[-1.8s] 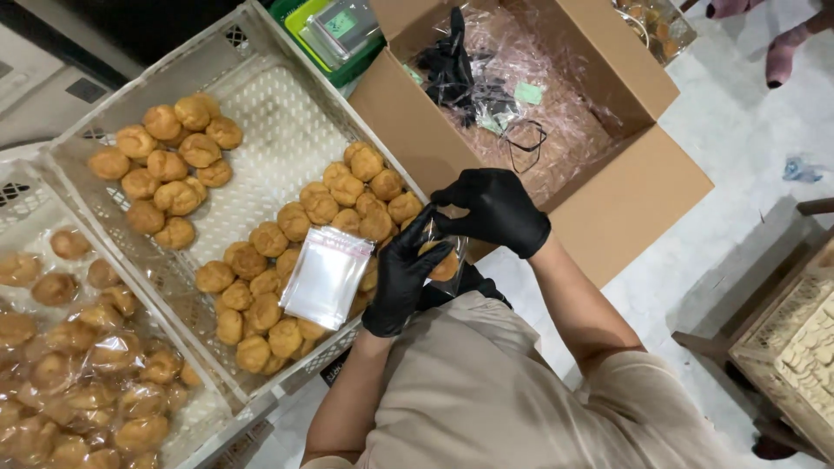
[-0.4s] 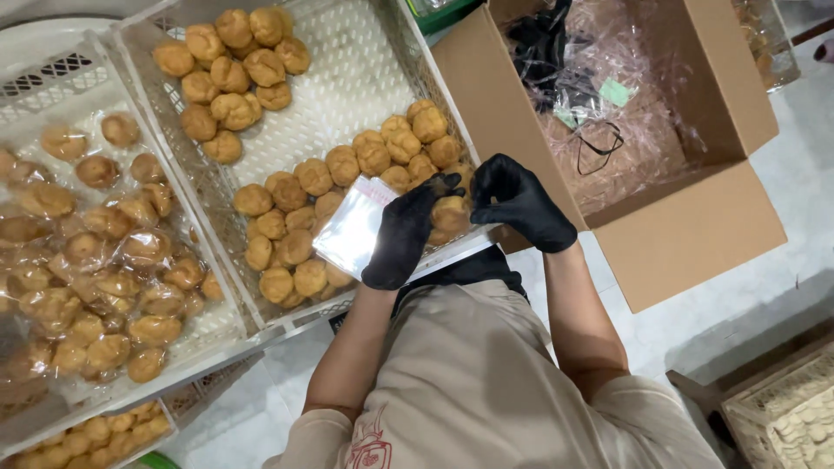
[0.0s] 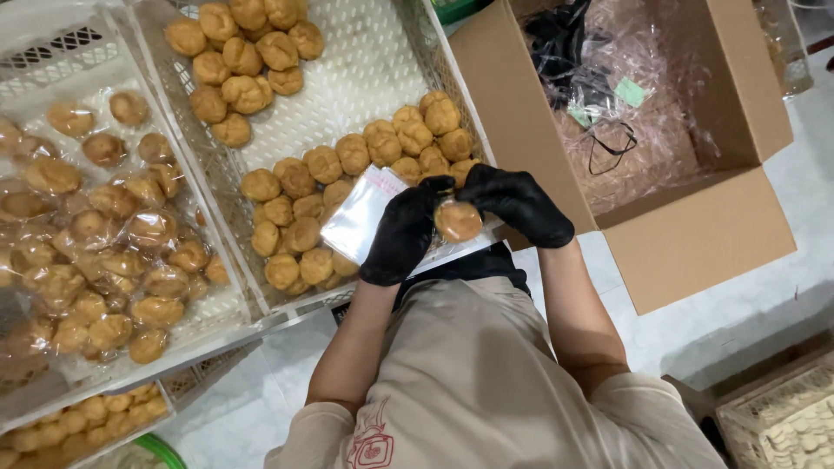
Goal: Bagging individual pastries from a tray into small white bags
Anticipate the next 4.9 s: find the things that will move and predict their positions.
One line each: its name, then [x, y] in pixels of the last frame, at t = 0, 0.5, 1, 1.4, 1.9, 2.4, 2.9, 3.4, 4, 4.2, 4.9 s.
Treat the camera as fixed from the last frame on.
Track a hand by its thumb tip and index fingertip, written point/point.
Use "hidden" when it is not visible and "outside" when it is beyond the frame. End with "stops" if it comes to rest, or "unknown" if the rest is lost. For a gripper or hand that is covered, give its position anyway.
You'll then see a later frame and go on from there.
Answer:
golden pastry in clear bag: [457, 221] [110, 206] hidden hidden hidden hidden hidden hidden hidden hidden hidden
golden pastry: hidden hidden hidden hidden [365, 129] [410, 154] [392, 180] [409, 200] [419, 213] [442, 227] [463, 227]
golden pastry: [285, 79] [285, 79] [285, 79] [313, 111] [333, 121] stops
small clear plastic bag: hidden hidden hidden hidden [367, 199] [397, 199] [396, 207] [407, 210] [422, 214] [444, 222] [464, 222]
left hand: [446, 209]/[451, 193] [255, 210]/[288, 148] [364, 182]/[362, 172] [368, 192]/[362, 174] [351, 184]/[338, 172] [391, 193]/[375, 172] [409, 198]/[374, 170] [434, 211]/[407, 173] [427, 197]/[409, 164] [451, 201]/[441, 170] [470, 206]/[464, 178]
right hand: [475, 202]/[465, 196] [435, 155]/[430, 165] [277, 89]/[256, 38] [317, 130]/[296, 93] [365, 149]/[340, 108] [404, 177]/[404, 129] [402, 190]/[396, 165] [421, 196]/[413, 190] [421, 185]/[431, 175] [436, 174]/[449, 163] [478, 166]/[488, 162]

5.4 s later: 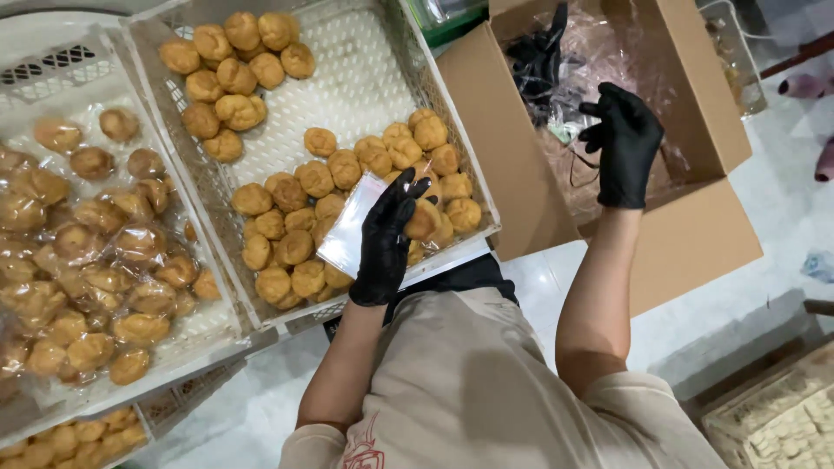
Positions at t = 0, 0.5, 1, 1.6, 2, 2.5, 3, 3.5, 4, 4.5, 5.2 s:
golden pastry: [421, 219] [414, 221] [416, 250] hidden hidden hidden hidden hidden hidden hidden hidden
golden pastry: [242, 31] [242, 31] [242, 31] [242, 31] [234, 26] [244, 36] [246, 46] [291, 73] [362, 136] [337, 191] [318, 185]
golden pastry: [297, 60] [297, 60] [297, 60] [297, 60] [300, 66] [304, 74] [311, 80] [351, 111] stops
golden pastry: [266, 70] [266, 70] [266, 70] [266, 70] [266, 70] [271, 70] [273, 77] [290, 107] [295, 112] stops
golden pastry: [278, 30] [278, 30] [278, 30] [278, 30] hidden hidden hidden [313, 34] [321, 48] stops
small clear plastic bag: [424, 215] [416, 224] [415, 249] hidden hidden hidden hidden hidden hidden hidden hidden
small clear plastic bag: hidden hidden hidden hidden [353, 213] [347, 211] [348, 209] [324, 184] [365, 201] [344, 229] [320, 231]
left hand: [413, 203]/[408, 169] [423, 218]/[420, 191] [408, 244]/[399, 216] [354, 212]/[338, 201] [334, 210]/[340, 194] [328, 204]/[335, 213] [322, 211]/[322, 188] [316, 197]/[309, 188] [336, 196]/[319, 187] [326, 211]/[298, 199] [320, 211]/[276, 194]
right hand: [601, 96]/[600, 82] [434, 217]/[439, 193] [445, 197]/[435, 196] [301, 76]/[306, 67] [223, 48]/[212, 6] [234, 56]/[241, 24] [246, 67]/[234, 32] [287, 95]/[265, 59] [346, 136]/[347, 107] [325, 181]/[320, 171] [307, 210]/[293, 180]

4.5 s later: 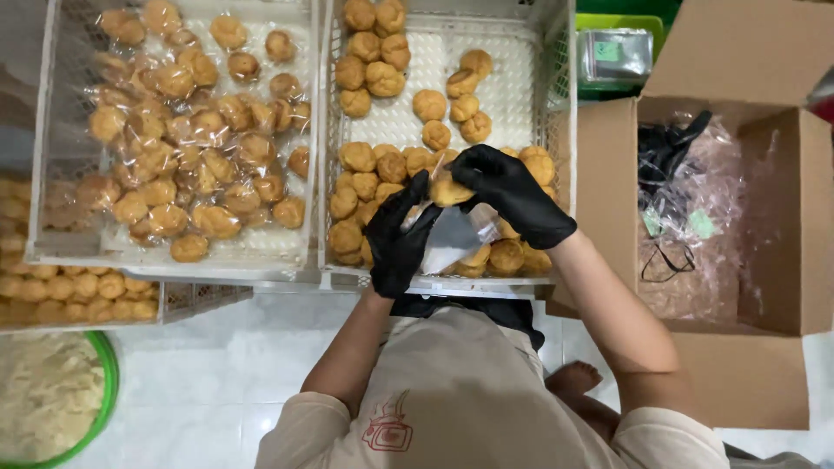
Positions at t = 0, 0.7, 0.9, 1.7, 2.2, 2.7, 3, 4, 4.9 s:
golden pastry: [451, 189] [417, 183] [415, 182] [436, 207] [461, 216] [508, 245] [519, 244] [524, 262] [539, 265]
small clear plastic bag: [447, 224] [428, 215] [429, 216] [445, 224] [466, 230] [504, 244] [513, 245] [518, 262] [540, 264]
left hand: [438, 201]/[423, 180] [437, 199]/[409, 168] [428, 202]/[413, 165] [467, 209]/[445, 177] [482, 219]/[460, 185] [512, 235]/[507, 201] [517, 238]/[515, 203] [527, 259]/[529, 223] [545, 272]/[550, 238]
right hand: [455, 176]/[453, 166] [426, 193]/[430, 163] [441, 189]/[433, 147] [462, 204]/[448, 190] [476, 215]/[474, 211] [503, 202]/[523, 191] [517, 204]/[535, 187] [531, 224]/[544, 221] [566, 232]/[575, 219]

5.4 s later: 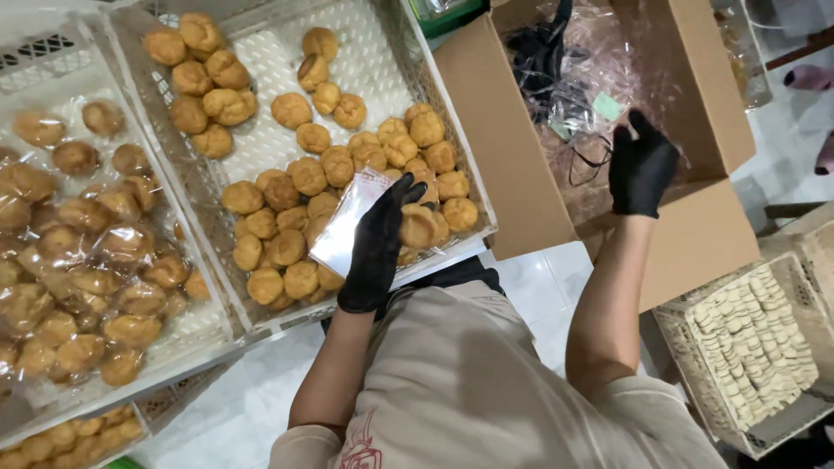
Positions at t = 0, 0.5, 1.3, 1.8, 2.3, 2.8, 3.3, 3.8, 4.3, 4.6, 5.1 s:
golden pastry: [420, 227] [414, 231] [46, 275] hidden hidden hidden hidden hidden hidden hidden hidden
golden pastry: [349, 111] [349, 111] [349, 111] [338, 119] [376, 218] [377, 199] [365, 212] [376, 232] [405, 241] [405, 239] [410, 227]
small clear plastic bag: [424, 224] [415, 233] [44, 271] hidden hidden hidden hidden hidden hidden hidden hidden
small clear plastic bag: hidden hidden hidden [366, 224] [346, 216] [363, 223] [360, 235] [369, 241] [406, 240] [407, 234] [412, 227]
left hand: [411, 221]/[405, 176] [414, 228]/[408, 190] [184, 307]/[182, 185] [345, 203]/[337, 191] [331, 202]/[325, 196] [368, 209]/[356, 195] [384, 230]/[348, 198] [393, 235]/[371, 206] [418, 229]/[397, 193] [404, 223]/[394, 188] [404, 216]/[396, 185]
right hand: [607, 142]/[621, 122] [424, 227]/[432, 202] [385, 165]/[384, 170] [333, 136]/[332, 99] [365, 228]/[355, 203] [360, 183]/[381, 174] [381, 223]/[372, 197] [390, 235]/[385, 223] [394, 198]/[403, 185] [550, 125]/[552, 112] [449, 214]/[450, 192]

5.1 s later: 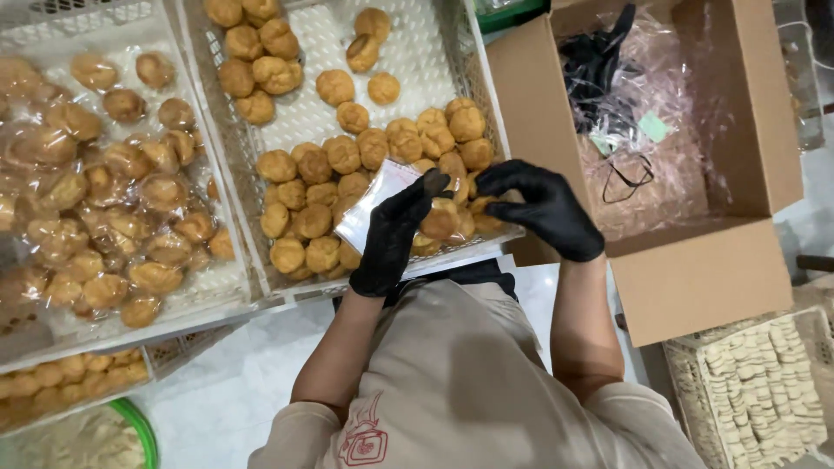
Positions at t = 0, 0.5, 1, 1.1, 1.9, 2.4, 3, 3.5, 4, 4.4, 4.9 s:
golden pastry: [439, 219] [423, 225] [267, 199] [64, 183] hidden hidden hidden hidden hidden hidden hidden
golden pastry: [383, 89] [383, 89] [383, 89] [383, 89] [393, 190] [415, 171] [397, 189] [404, 215] [435, 233] [436, 227] [438, 215]
small clear plastic bag: [443, 219] [425, 224] [269, 201] [67, 181] hidden hidden hidden hidden hidden hidden hidden
small clear plastic bag: hidden hidden hidden hidden [382, 223] [370, 196] [386, 212] [405, 223] [435, 229] [438, 223] [441, 211]
left hand: [437, 207]/[433, 175] [433, 226]/[427, 209] [250, 197]/[267, 147] [266, 170]/[267, 127] [373, 197]/[359, 177] [342, 193]/[335, 187] [402, 210]/[378, 187] [425, 212]/[411, 196] [442, 217]/[429, 178] [438, 215]/[436, 176] [449, 205]/[448, 174]
right hand: [482, 211]/[487, 189] [437, 205]/[432, 184] [424, 165]/[413, 155] [393, 115]/[387, 105] [383, 207]/[372, 173] [407, 176]/[418, 136] [413, 196]/[413, 177] [421, 217]/[433, 208] [431, 193]/[444, 179] [603, 161]/[599, 146] [611, 131]/[626, 119]

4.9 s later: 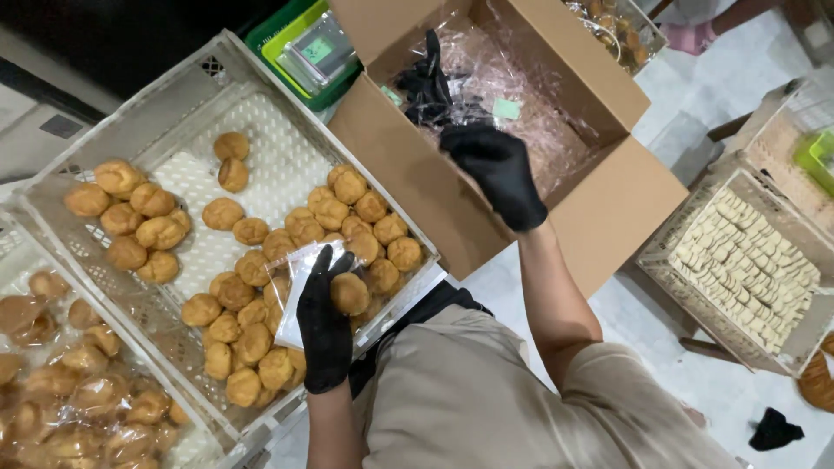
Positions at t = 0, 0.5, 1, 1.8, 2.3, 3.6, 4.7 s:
golden pastry: [348, 293] [341, 303] [332, 325] hidden hidden hidden hidden
golden pastry with browned base: [233, 175] [233, 175] [233, 175] [229, 182] [229, 210] [288, 303] [358, 309]
small clear plastic bag: [351, 288] [345, 304] [334, 323] hidden hidden hidden hidden
small clear plastic bag: hidden hidden hidden [316, 298] [293, 294] [303, 325] [362, 299]
left hand: [356, 279]/[341, 254] [332, 297]/[328, 273] [308, 321]/[310, 312] [294, 290]/[279, 296] [284, 293]/[256, 281] [313, 297]/[268, 291] [360, 289]/[336, 263]
right hand: [445, 158]/[449, 144] [353, 294]/[347, 266] [347, 297]/[337, 291] [220, 187]/[227, 158] [228, 225]/[214, 198] [293, 304]/[278, 296] [333, 260]/[344, 249]

